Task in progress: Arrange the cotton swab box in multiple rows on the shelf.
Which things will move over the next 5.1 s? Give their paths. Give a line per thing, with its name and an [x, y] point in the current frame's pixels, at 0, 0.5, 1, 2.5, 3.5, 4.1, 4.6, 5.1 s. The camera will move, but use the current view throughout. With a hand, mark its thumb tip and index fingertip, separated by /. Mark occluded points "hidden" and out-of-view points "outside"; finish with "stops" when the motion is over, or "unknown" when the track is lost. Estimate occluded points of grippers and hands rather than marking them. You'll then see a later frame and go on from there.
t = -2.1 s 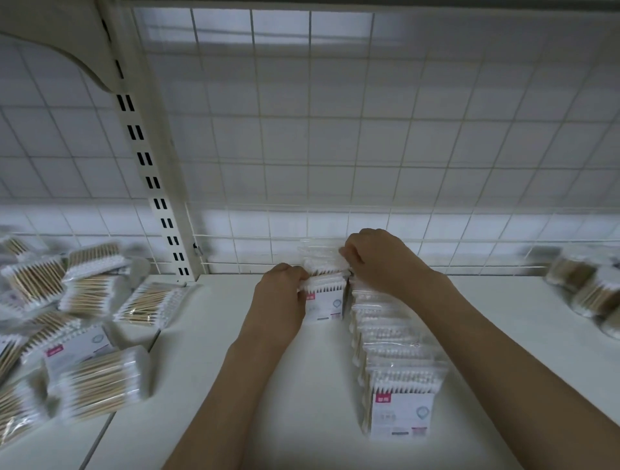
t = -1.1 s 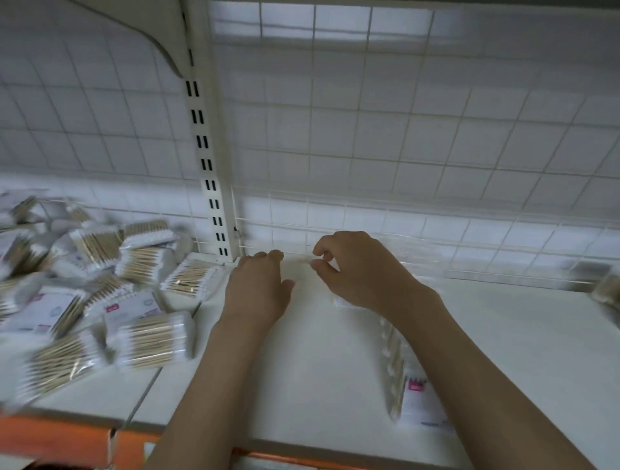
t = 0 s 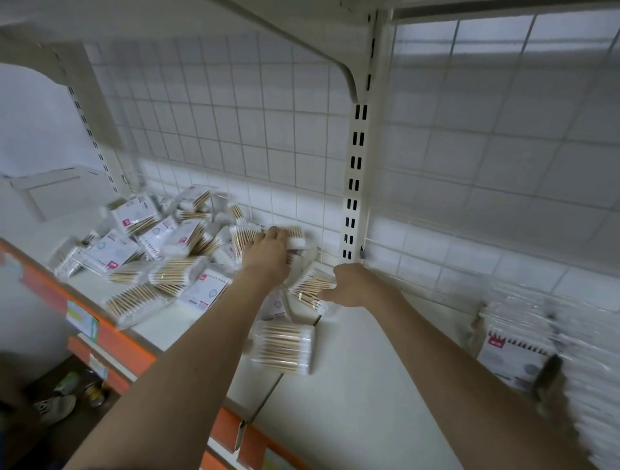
flat cotton swab packet: [313, 289] [312, 288] [353, 281] [525, 374] hidden hidden hidden hidden
flat cotton swab packet: [293, 238] [290, 237] [316, 244] [478, 394] [498, 384] stops
flat cotton swab packet: [205, 289] [205, 289] [205, 289] [205, 289] [205, 289] [208, 291] [211, 293] [229, 299]
flat cotton swab packet: [213, 342] [213, 342] [213, 342] [213, 342] [213, 342] [213, 342] [196, 334] [198, 340]
left hand: [278, 260]/[282, 229] [269, 249]/[276, 227] [299, 244]/[300, 223] [456, 372]/[467, 351] [469, 352]/[454, 299] [219, 304]/[226, 293] [188, 286]/[201, 264] [212, 286]/[234, 262]
right hand: [319, 293]/[338, 287] [315, 290]/[336, 282] [363, 285]/[368, 247] [548, 347]/[521, 317] [520, 360]/[506, 325] [268, 307]/[271, 283] [202, 325]/[212, 307] [206, 347]/[199, 304]

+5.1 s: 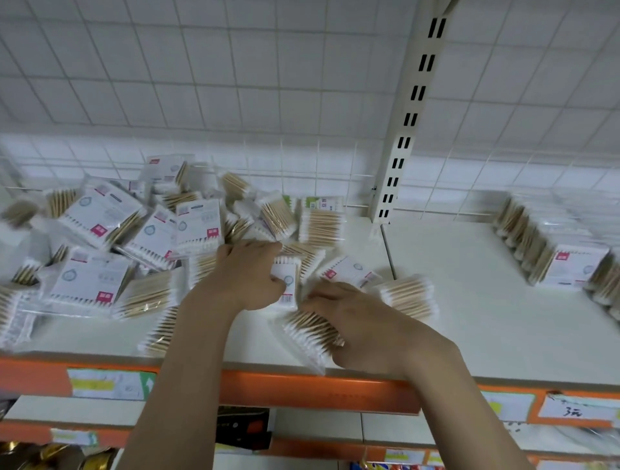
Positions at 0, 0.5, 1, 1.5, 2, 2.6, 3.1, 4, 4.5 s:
flat cotton swab packet: [284, 283] [269, 254] [363, 222] [535, 255] [557, 294] [558, 305] [595, 303] [596, 299] [590, 302]
flat cotton swab packet: [312, 334] [313, 297] [454, 248] [610, 272] [597, 288] [587, 287] outside hidden hidden
left hand: [278, 273]/[282, 240] [264, 255]/[269, 228] [348, 225]/[360, 184] [534, 251]/[542, 220] [559, 285]/[561, 260] [565, 298]/[564, 264] [605, 284]/[602, 261] [596, 288]/[596, 241] [432, 293]/[424, 264]
right hand: [334, 337]/[289, 297] [312, 327]/[300, 271] [429, 269]/[439, 210] [618, 280]/outside [594, 280]/[606, 251] [616, 270]/[601, 244] outside outside [499, 294]/[482, 247]

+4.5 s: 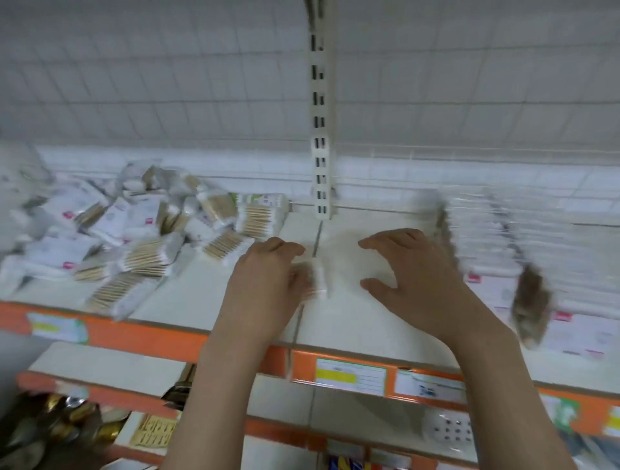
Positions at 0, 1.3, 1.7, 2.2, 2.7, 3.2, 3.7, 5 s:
flat cotton swab packet: hidden [256, 263] [261, 232] [340, 225] [483, 268] [493, 300] [490, 302] hidden
flat cotton swab packet: [228, 246] [232, 239] [220, 216] [277, 210] [388, 235] [427, 261] [432, 284] [496, 322]
left hand: [301, 271]/[302, 246] [230, 243]/[211, 219] [208, 232]/[206, 195] [270, 229]/[253, 203] [389, 251]/[392, 233] [412, 271]/[429, 243] [423, 296]/[426, 278] [469, 299]/[460, 242]
right hand: [359, 273]/[351, 232] [248, 259]/[259, 244] [256, 225]/[266, 203] [347, 228]/[352, 213] [490, 274]/[474, 243] [515, 289]/[500, 269] [507, 279]/[492, 253] [514, 274]/[505, 255]

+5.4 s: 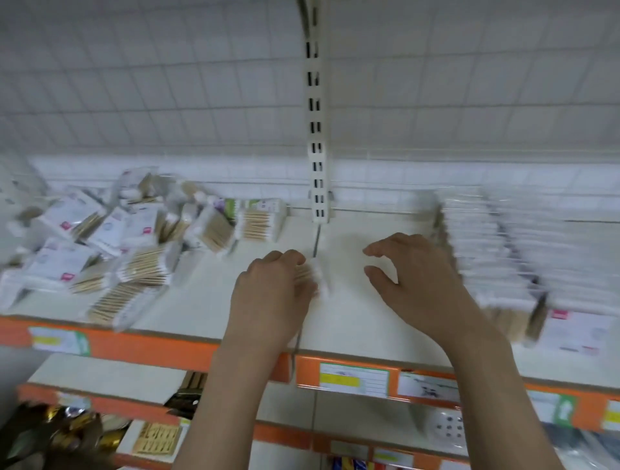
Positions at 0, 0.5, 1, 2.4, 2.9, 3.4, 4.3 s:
heart-shaped clear cotton swab box: [312, 278] [312, 278] [299, 287] outside outside outside outside
clear cotton swab box: [258, 225] [258, 225] [266, 221] outside outside outside outside
left hand: [313, 274]/[305, 249] [209, 261]/[201, 241] [259, 235]/[268, 195] outside outside outside outside
right hand: [367, 262]/[362, 246] [269, 254]/[270, 234] [293, 298]/[300, 239] outside outside outside outside

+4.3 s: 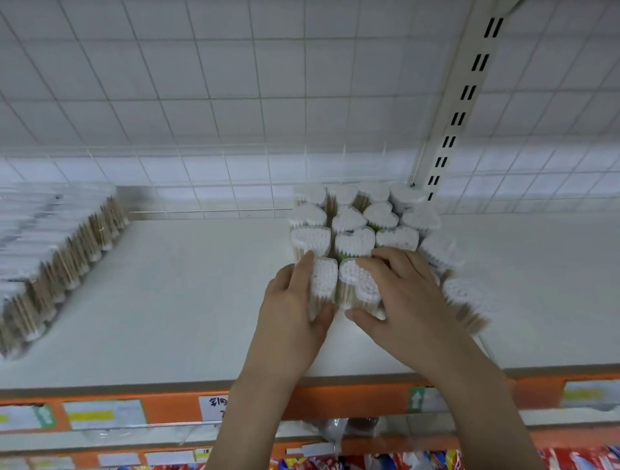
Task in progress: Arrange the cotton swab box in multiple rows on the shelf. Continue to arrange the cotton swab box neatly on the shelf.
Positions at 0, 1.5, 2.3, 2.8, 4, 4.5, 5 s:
left hand: [334, 302]/[314, 246] outside outside outside outside outside outside
right hand: [349, 315]/[359, 268] outside outside outside outside outside outside

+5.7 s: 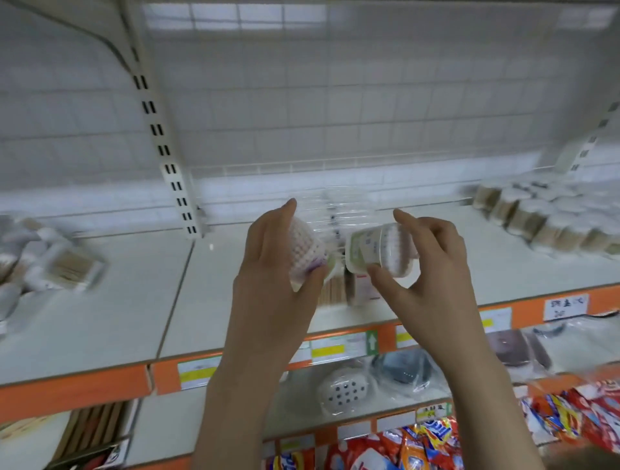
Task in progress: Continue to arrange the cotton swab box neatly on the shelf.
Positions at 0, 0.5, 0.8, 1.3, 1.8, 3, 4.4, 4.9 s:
green-labelled cotton swab box: [378, 249] [487, 245] [537, 249] [618, 262] outside [619, 241] hidden hidden
green-labelled cotton swab box: [309, 249] [428, 232] [481, 237] [577, 257] [584, 254] [602, 242] hidden hidden
left hand: [328, 263]/[298, 200] [439, 247]/[440, 195] [492, 253]/[479, 203] [580, 278]/[568, 234] [587, 271]/[576, 237] [598, 261]/[591, 224] [310, 365]/[294, 336] [35, 461]/[12, 433]
right hand: [373, 267]/[391, 210] [476, 260]/[499, 210] [525, 263]/[546, 217] [612, 278]/[611, 235] outside [616, 257]/[604, 230] [343, 339]/[330, 300] [103, 387]/[95, 346]

